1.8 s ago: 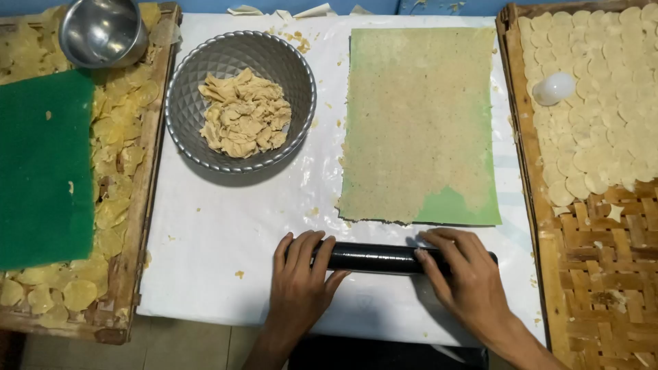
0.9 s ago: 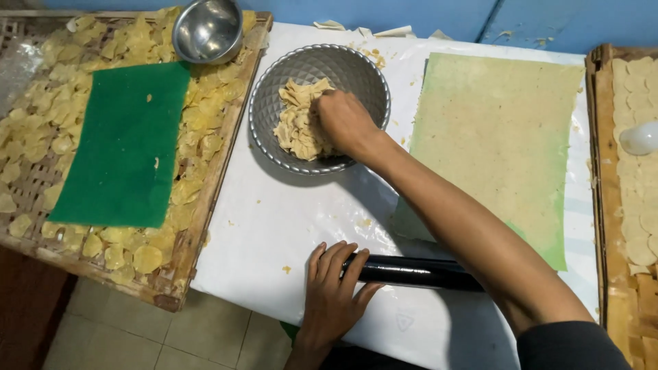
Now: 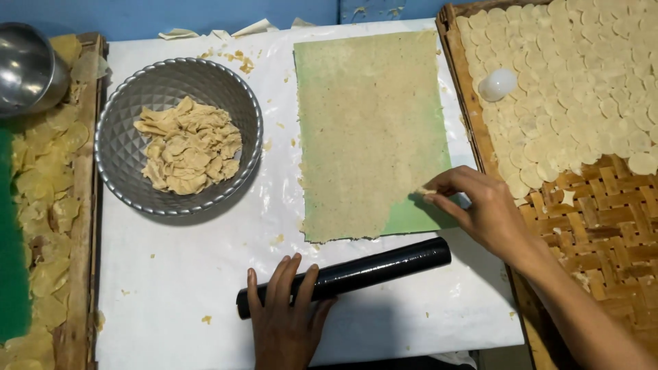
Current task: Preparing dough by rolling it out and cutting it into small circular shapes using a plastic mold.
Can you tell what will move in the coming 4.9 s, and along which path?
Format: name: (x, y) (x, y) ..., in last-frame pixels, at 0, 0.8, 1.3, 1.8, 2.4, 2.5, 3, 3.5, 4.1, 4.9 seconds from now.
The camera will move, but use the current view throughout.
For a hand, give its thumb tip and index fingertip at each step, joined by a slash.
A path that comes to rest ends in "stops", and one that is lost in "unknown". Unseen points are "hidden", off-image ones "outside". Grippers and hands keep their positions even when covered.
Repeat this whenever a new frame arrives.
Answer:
black rolling pin: (344, 277) (386, 230) (376, 196) (371, 187) (371, 207) (371, 214) (383, 244) (383, 282) (390, 282) (363, 215)
small piece of dough: (424, 192) (421, 205) (421, 205) (421, 205) (421, 205) (421, 205) (421, 205) (421, 205) (412, 227) (399, 222)
left hand: (333, 294)/(315, 269) (367, 245)/(363, 212) (357, 212)/(357, 182) (363, 182)/(351, 151) (380, 192)/(355, 156) (384, 210)/(355, 170) (380, 269)/(370, 238) (395, 295)/(381, 277) (401, 295)/(383, 274) (373, 227)/(369, 197)
right hand: (429, 200)/(430, 189) (454, 189)/(441, 178) (434, 181)/(426, 170) (423, 165)/(421, 143) (420, 187)/(423, 150) (418, 203)/(424, 163) (444, 268)/(446, 232) (450, 278)/(444, 248) (405, 225)/(400, 218) (415, 197)/(411, 187)

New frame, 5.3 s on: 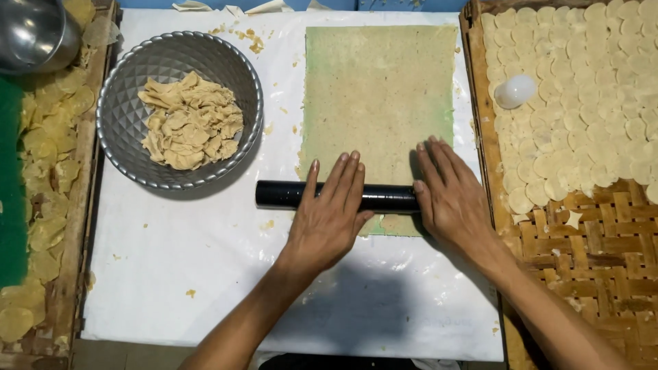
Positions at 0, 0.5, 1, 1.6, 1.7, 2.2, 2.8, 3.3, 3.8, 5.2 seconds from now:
black rolling pin: (360, 197) (364, 240) (366, 276) (365, 280) (365, 280) (366, 275) (359, 237) (365, 192) (366, 234) (367, 272)
small piece of dough: (391, 221) (391, 221) (391, 221) (399, 275) (407, 271) (404, 212) (404, 217) (404, 217) hidden (386, 216)
left hand: (376, 212)/(365, 167) (368, 289)/(362, 252) (370, 289)/(352, 263) (366, 294)/(350, 271) (366, 293)/(350, 271) (367, 289)/(350, 267) (367, 252)/(372, 219) (386, 209)/(368, 162) (386, 306)/(359, 239) (368, 285)/(355, 263)
right hand: (415, 178)/(417, 148) (419, 277)/(426, 234) (421, 287)/(424, 256) (420, 296)/(395, 279) (424, 296)/(406, 272) (399, 216)/(403, 203) (427, 204)/(420, 190) (426, 170)/(429, 143) (416, 264)/(430, 222) (392, 224)/(387, 210)

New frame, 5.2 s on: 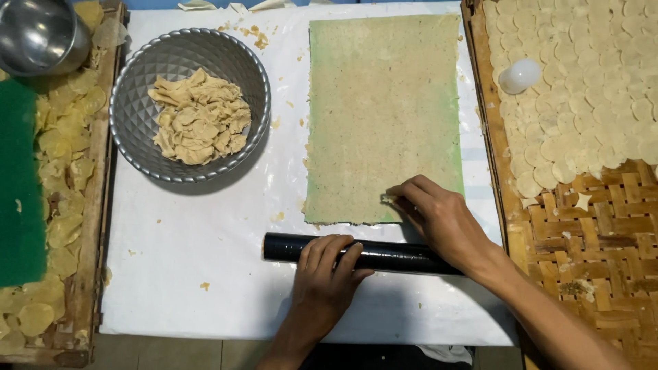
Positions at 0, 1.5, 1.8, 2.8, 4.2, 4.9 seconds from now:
black rolling pin: (370, 255) (361, 200) (360, 229) (360, 260) (351, 252) (343, 248)
left hand: (371, 267)/(358, 247) (384, 240)/(355, 176) (380, 288)/(348, 230) (346, 270)/(334, 268) (338, 264)/(325, 236) (341, 259)/(323, 235)
right hand: (394, 207)/(388, 194) (410, 195)/(421, 156) (405, 258)/(415, 218) (413, 234)/(404, 208) (346, 135)/(376, 141) (219, 78)/(212, 86)

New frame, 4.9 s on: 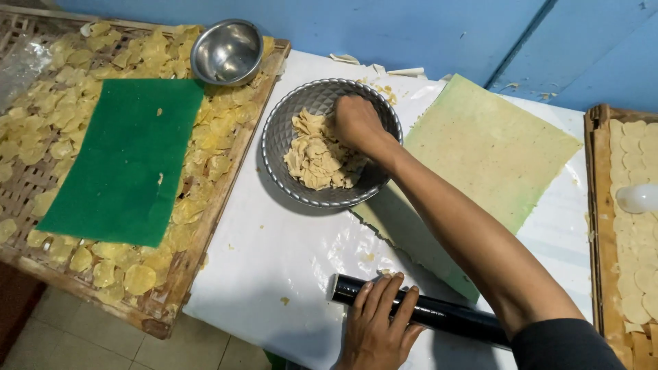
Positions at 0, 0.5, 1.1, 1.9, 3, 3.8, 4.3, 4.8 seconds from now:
black rolling pin: (432, 310) (432, 314) (438, 318) (440, 326) (457, 328) (471, 249) (472, 245) (466, 244)
small piece of dough: hidden hidden hidden (527, 287) (504, 267) (500, 274) stops
left hand: (426, 322)/(415, 291) (424, 323)/(417, 291) (422, 325)/(415, 295) (426, 329)/(418, 301) (437, 328)/(439, 302) (463, 260)/(455, 223) (472, 257)/(454, 204) (501, 223)/(475, 179)
right hand: (348, 122)/(343, 127) (357, 113)/(351, 125) (391, 148)/(368, 104) (554, 291)/(544, 283) (524, 278)/(525, 269) (535, 240)/(527, 229) (539, 243)/(540, 209) (524, 224)/(541, 197)

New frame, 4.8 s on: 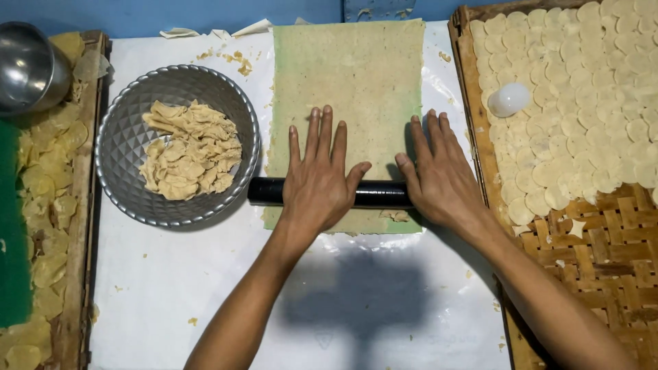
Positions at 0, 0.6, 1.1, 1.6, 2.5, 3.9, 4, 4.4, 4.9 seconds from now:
black rolling pin: (353, 193) (357, 236) (368, 286) (367, 284) (373, 277) (362, 153) (361, 152) (359, 157) (360, 151)
small piece of dough: (396, 215) (396, 215) (396, 215) (403, 282) (418, 154) hidden hidden (421, 185) (421, 185)
left hand: (372, 163)/(343, 124) (366, 261)/(346, 221) (369, 290)/(353, 264) (370, 297)/(360, 268) (375, 290)/(367, 260) (370, 167)/(362, 135) (375, 155)/(358, 127) (375, 156)/(357, 120) (387, 108)/(360, 77)
right hand: (398, 156)/(413, 121) (403, 254)/(419, 208) (439, 292)/(441, 278) (418, 282)/(407, 259) (418, 157)/(420, 146) (423, 136)/(430, 112) (419, 128)/(428, 102) (419, 143)/(431, 106) (417, 94)/(426, 71)

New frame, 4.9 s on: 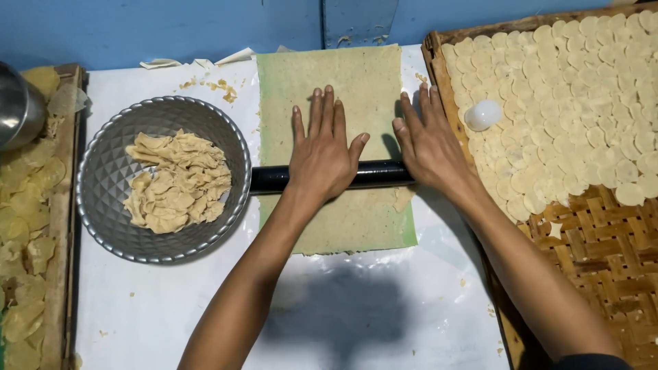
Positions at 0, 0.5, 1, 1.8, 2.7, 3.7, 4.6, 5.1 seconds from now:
black rolling pin: (344, 175) (347, 210) (354, 257) (344, 185) (366, 278) (382, 292) stops
small piece of dough: (403, 198) (403, 198) (403, 198) (403, 198) (403, 198) (416, 188) (434, 211) (406, 222)
left hand: (368, 134)/(339, 104) (381, 222)/(354, 175) (372, 275)/(365, 244) (374, 162)/(351, 133) (396, 305)/(373, 258) (405, 308)/(385, 266) (409, 307)/(386, 270) (408, 305)/(385, 274)
right hand: (395, 119)/(401, 97) (399, 208)/(410, 165) (438, 290)/(430, 259) (400, 155)/(407, 125) (457, 280)/(449, 251) (424, 182)/(410, 165) (438, 188)/(427, 179) (405, 202)/(408, 195)

